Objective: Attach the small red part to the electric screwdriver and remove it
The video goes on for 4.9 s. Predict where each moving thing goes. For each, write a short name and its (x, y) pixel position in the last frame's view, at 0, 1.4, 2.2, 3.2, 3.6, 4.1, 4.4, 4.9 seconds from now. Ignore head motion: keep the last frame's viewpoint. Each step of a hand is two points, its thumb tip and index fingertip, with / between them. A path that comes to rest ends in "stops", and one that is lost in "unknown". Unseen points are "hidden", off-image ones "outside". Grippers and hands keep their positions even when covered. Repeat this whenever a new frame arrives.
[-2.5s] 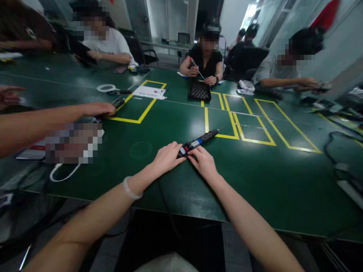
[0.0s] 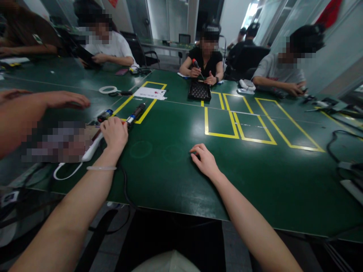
black and blue corded electric screwdriver: (133, 118) (133, 118) (133, 118) (142, 119) (173, 130) (194, 143) stops
left hand: (127, 124)/(121, 122) (189, 153)/(188, 152) (182, 147)/(181, 142) (143, 134)/(132, 131) (169, 145)/(163, 137) (185, 159)/(182, 148) (185, 159)/(182, 149) (189, 157)/(181, 149)

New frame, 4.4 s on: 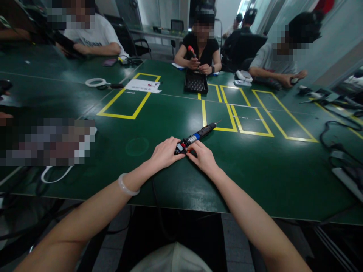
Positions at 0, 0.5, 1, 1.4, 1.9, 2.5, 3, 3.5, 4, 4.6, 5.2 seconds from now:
black and blue corded electric screwdriver: (195, 138) (195, 137) (192, 133) (159, 119) (126, 113) stops
small red part: (188, 150) (186, 150) (175, 143) (147, 130) (120, 124) (118, 122) (148, 126) (184, 150) stops
left hand: (184, 155)/(181, 144) (188, 153)/(180, 144) (176, 145)/(173, 135) (149, 131)/(140, 125) (125, 126)/(108, 124) (121, 123)/(113, 119) (147, 120)/(149, 121) (185, 141)/(187, 140) (186, 150)/(186, 147) (184, 146)/(183, 143) (126, 127)/(111, 128)
right hand: (188, 154)/(188, 153) (188, 151)/(186, 153) (192, 149)/(189, 150) (191, 150)/(189, 152) (191, 151)/(188, 153) (190, 152)/(188, 153) (190, 151)/(187, 152) (186, 152)/(188, 148) (188, 148)/(190, 146) (187, 150)/(189, 147) (187, 152)/(188, 148)

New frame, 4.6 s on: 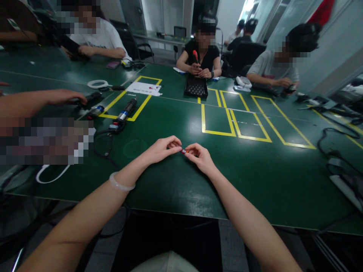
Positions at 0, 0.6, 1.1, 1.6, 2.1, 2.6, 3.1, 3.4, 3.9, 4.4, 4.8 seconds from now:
black and blue corded electric screwdriver: (124, 116) (124, 116) (130, 116) (168, 127) (192, 141) (194, 142) (195, 140) (187, 136) (144, 119) (124, 113) (125, 113)
small red part: (183, 151) (184, 153) (184, 153) (184, 152) (187, 153) (184, 152) (182, 150) (172, 145) (136, 130) (120, 124) (120, 124)
left hand: (182, 149)/(181, 147) (126, 128)/(110, 129) (132, 132)/(120, 128) (162, 144)/(156, 135) (179, 156)/(178, 145) (180, 157)/(180, 144) (181, 152)/(179, 142) (172, 148)/(170, 137) (138, 131)/(129, 126) (123, 125)/(108, 123) (123, 126)/(117, 121)

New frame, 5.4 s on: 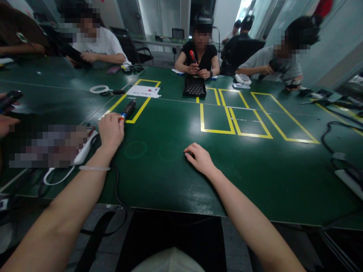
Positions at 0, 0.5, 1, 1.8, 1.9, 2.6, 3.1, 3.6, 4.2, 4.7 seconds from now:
black and blue corded electric screwdriver: (125, 115) (125, 115) (125, 115) (125, 115) (125, 115) (125, 115) (124, 117) (152, 122) (186, 137) (190, 140)
small red part: (122, 120) (181, 152) stops
left hand: (124, 122)/(122, 119) (185, 147)/(188, 139) (183, 151)/(183, 151) (182, 154)/(182, 150) (182, 154)/(182, 151) (128, 130)/(111, 128) (130, 132)/(118, 133) (152, 138)/(145, 131) (177, 154)/(175, 142) (179, 157)/(179, 145)

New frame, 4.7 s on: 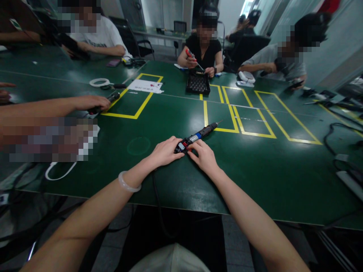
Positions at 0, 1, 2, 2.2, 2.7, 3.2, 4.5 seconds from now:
black and blue corded electric screwdriver: (196, 138) (192, 135) (127, 112) stops
small red part: (188, 150) (180, 144) (123, 123) (123, 124) (137, 125) (151, 127) (190, 150)
left hand: (183, 154)/(183, 142) (180, 146)/(176, 136) (127, 122)/(111, 122) (128, 123)/(113, 117) (125, 121)/(119, 117) (150, 120)/(153, 120) (188, 152)/(189, 151)

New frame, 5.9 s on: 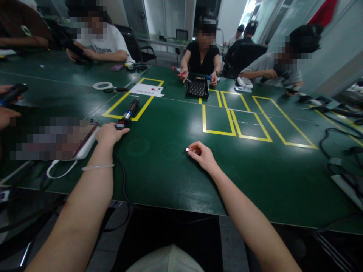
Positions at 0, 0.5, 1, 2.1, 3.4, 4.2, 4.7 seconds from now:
black and blue corded electric screwdriver: (128, 115) (151, 118) (189, 136) (196, 139) (131, 115) (135, 113) (135, 113)
small red part: (188, 150) (188, 150) (188, 150) (187, 150) (126, 125) (138, 118) (184, 153)
left hand: (132, 130)/(118, 131) (149, 135)/(141, 129) (178, 152)/(176, 142) (188, 153)/(181, 145) (130, 127)/(116, 124) (137, 118)/(138, 116) (187, 147)/(189, 139)

